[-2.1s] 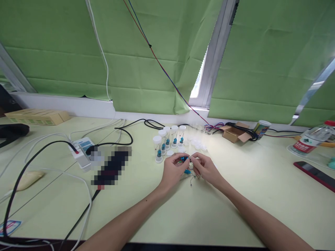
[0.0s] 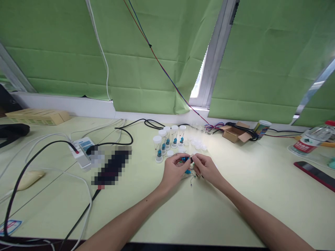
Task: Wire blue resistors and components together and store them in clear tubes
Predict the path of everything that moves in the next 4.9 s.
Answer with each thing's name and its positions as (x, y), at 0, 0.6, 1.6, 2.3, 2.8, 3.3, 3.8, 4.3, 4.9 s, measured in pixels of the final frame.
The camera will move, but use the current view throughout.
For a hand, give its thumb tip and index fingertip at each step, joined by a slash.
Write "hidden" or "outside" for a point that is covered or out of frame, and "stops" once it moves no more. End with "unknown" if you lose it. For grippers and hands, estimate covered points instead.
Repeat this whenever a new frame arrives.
blue component with wire lead: (185, 160) (186, 160) (186, 160) (185, 160) (184, 160) (188, 157) (193, 151) (189, 157) (191, 159)
left hand: (191, 160)/(191, 158) (192, 161)/(192, 158) (192, 161)/(193, 158) (191, 161)/(192, 158) (191, 159)/(192, 158) (191, 159)/(193, 153) (180, 150)/(185, 160) (183, 150)/(187, 159) (189, 153)/(191, 164)
right hand: (193, 156)/(193, 166) (192, 157)/(193, 168) (192, 156)/(193, 169) (191, 158)/(193, 168) (191, 159)/(191, 165) (193, 156)/(192, 162) (197, 151)/(198, 157) (193, 156)/(193, 159) (193, 156)/(195, 164)

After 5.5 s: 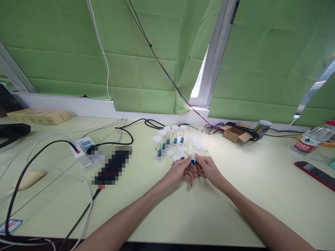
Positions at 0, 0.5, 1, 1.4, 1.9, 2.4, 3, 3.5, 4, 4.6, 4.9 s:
left hand: (192, 155)/(196, 174) (191, 155)/(195, 171) (190, 155)/(194, 170) (193, 156)/(197, 171) (191, 155)/(194, 170) (190, 155)/(192, 167) (193, 158)/(195, 172) (191, 158)/(192, 170) (188, 155)/(191, 166) (191, 159)/(193, 172) (191, 157)/(193, 170)
right hand: (195, 154)/(202, 171) (196, 153)/(198, 170) (195, 155)/(198, 165) (195, 153)/(200, 173) (195, 155)/(197, 171) (195, 154)/(197, 166) (195, 155)/(200, 175) (194, 157)/(196, 170) (192, 159)/(194, 162) (194, 158)/(198, 172) (195, 156)/(196, 170)

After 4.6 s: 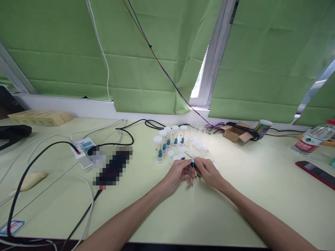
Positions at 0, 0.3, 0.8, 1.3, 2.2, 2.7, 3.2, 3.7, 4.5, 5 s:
right hand: (194, 158)/(199, 172) (196, 157)/(197, 170) (193, 161)/(197, 168) (196, 157)/(196, 169) (196, 158)/(197, 174) (192, 162)/(193, 165) (193, 161)/(197, 170) (195, 159)/(198, 176) (193, 162)/(192, 167) (194, 159)/(195, 174)

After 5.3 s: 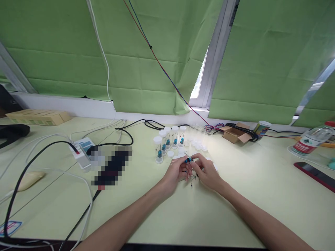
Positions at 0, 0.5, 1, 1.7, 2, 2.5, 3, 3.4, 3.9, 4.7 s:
blue component with wire lead: (189, 160) (190, 163) (191, 165) (191, 165) (192, 166) (189, 163) (193, 166) (189, 162) stops
left hand: (189, 156)/(191, 166) (191, 159)/(191, 172) (191, 159)/(193, 174) (190, 159)/(192, 173) (191, 159)/(193, 174) (190, 158)/(191, 169) (193, 160)/(194, 176) (190, 157)/(191, 170) stops
right hand: (192, 162)/(192, 164) (192, 164)/(193, 169) (195, 160)/(199, 175) (194, 160)/(200, 171) (196, 159)/(199, 172) (193, 163)/(194, 165) (196, 159)/(198, 174) (193, 162)/(193, 165) (194, 161)/(200, 173) (194, 162)/(198, 170)

